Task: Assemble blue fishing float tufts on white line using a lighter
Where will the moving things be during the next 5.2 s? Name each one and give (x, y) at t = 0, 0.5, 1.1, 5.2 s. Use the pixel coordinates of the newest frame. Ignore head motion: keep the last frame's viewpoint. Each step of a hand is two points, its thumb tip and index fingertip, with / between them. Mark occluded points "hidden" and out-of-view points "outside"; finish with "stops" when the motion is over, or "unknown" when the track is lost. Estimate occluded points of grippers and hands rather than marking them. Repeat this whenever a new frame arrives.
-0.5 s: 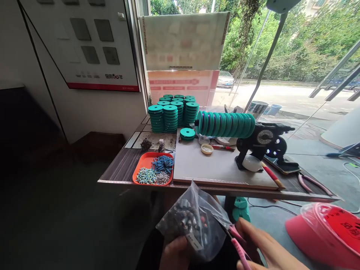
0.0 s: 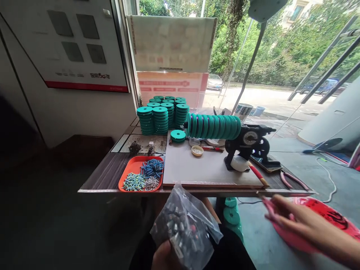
clear bag of dark gray pieces: (184, 231) (200, 237) outside hidden
pink-handled scissors: (262, 192) (280, 166) stops
left hand: (172, 236)/(189, 237) (186, 236)/(203, 241) outside unknown

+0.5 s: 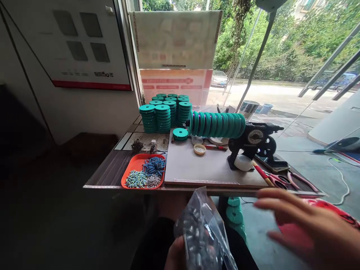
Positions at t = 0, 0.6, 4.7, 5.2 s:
clear bag of dark gray pieces: (201, 235) outside hidden hidden
left hand: (186, 234)/(203, 239) outside/(220, 269) unknown
right hand: (265, 215)/(250, 199) (210, 248)/(226, 269) unknown

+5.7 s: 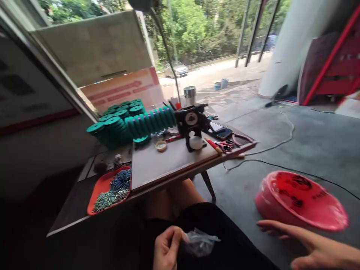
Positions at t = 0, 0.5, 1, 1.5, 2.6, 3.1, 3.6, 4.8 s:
clear bag of dark gray pieces: (199, 242) (129, 214) (110, 185) (115, 185) (113, 185) (112, 185) (113, 185) (134, 167)
left hand: (182, 226)/(186, 243) (93, 217)/(112, 196) (94, 190)/(107, 185) (100, 188)/(113, 179) (106, 187)/(114, 173) (105, 187)/(113, 173) (107, 186)/(113, 173) (117, 168)/(125, 171)
right hand: (293, 240)/(272, 212) (131, 222)/(133, 208) (105, 189)/(117, 185) (108, 187)/(117, 185) (107, 184)/(112, 183) (107, 185)/(110, 183) (108, 184)/(112, 181) (132, 171)/(138, 170)

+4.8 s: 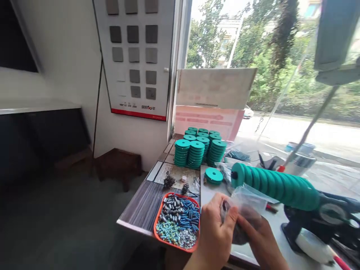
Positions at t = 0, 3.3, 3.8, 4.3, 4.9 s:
clear bag of dark gray pieces: (245, 214) (305, 170) (305, 170) hidden hidden
right hand: (234, 213)/(228, 210) (307, 186)/(298, 189) outside outside outside

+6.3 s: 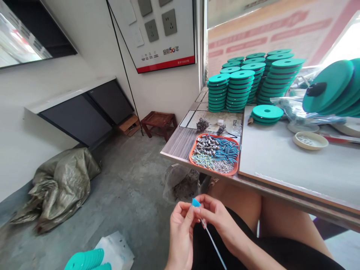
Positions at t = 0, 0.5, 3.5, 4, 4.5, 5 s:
small blue piece with white line: (196, 204) (198, 206) (143, 211) (116, 225) (118, 225) (116, 231)
red lighter: hidden hidden (180, 215) (129, 217) (129, 213) (131, 218)
left hand: (195, 206)/(195, 211) (201, 210)/(196, 211) (143, 214)/(144, 207) (115, 226)/(120, 224) (119, 224)/(120, 224) (118, 232)/(117, 233)
right hand: (194, 207)/(193, 205) (199, 207)/(196, 201) (175, 227)/(179, 217) (115, 229)/(126, 222) (115, 223)/(129, 221) (119, 221)/(131, 223)

